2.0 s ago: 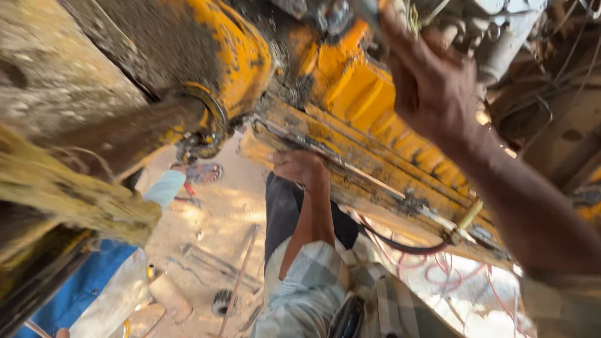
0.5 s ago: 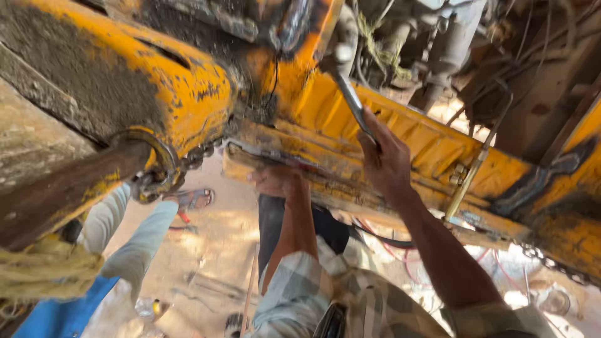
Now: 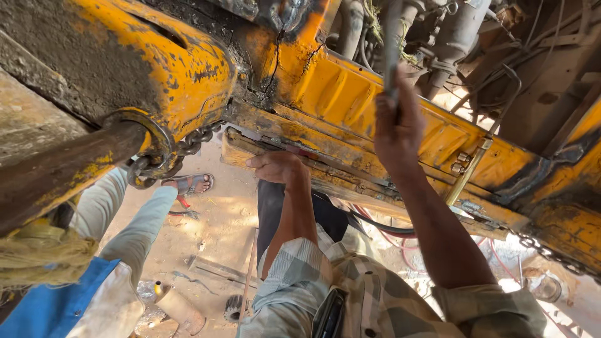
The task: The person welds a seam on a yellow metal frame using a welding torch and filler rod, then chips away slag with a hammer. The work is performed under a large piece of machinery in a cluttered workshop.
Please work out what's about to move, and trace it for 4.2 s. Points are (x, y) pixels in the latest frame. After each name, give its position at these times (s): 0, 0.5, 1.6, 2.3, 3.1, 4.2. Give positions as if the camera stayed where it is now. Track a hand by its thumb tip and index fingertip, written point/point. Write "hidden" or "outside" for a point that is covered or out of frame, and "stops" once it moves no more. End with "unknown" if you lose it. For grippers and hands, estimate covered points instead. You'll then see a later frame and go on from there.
steel hammer: (391, 61) (337, 80) hidden (301, 78) (349, 81) (308, 138)
left hand: (244, 163)/(263, 162) (246, 167)/(265, 166) (249, 161)/(269, 161) (249, 162)/(268, 163) (250, 165)/(271, 162) (200, 198)/(201, 199)
right hand: (376, 98)/(383, 71) (353, 116)/(353, 88) (328, 62)/(287, 45) (334, 100)/(318, 87) (358, 123)/(361, 98) (326, 170)/(324, 151)

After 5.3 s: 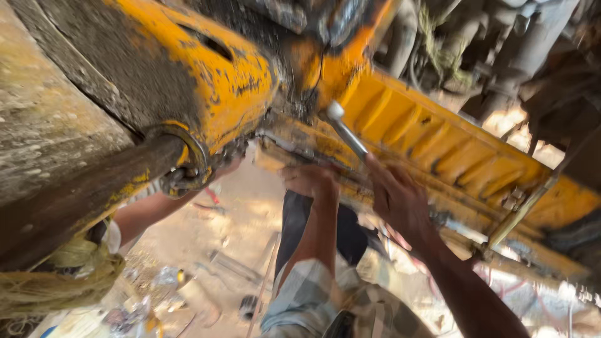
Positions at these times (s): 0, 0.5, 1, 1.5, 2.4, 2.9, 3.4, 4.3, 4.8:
steel hammer: (357, 146) (354, 147) (371, 145) (439, 172) (427, 179) (330, 136) (321, 140) (362, 146) (338, 127)
left hand: (280, 168)/(292, 168) (281, 165)/(292, 168) (279, 180)/(292, 179) (276, 169)/(291, 171) (277, 168)/(293, 169) (279, 163)/(297, 166) (277, 164)/(293, 167) (289, 155)/(286, 160) (243, 218)/(234, 207)
right hand: (376, 172)/(370, 155) (372, 192)/(370, 180) (385, 183)/(383, 168) (437, 188)/(452, 179) (424, 184)/(436, 174) (323, 167)/(322, 139) (314, 171)/(315, 137) (360, 164)/(371, 145) (344, 144)/(340, 122)

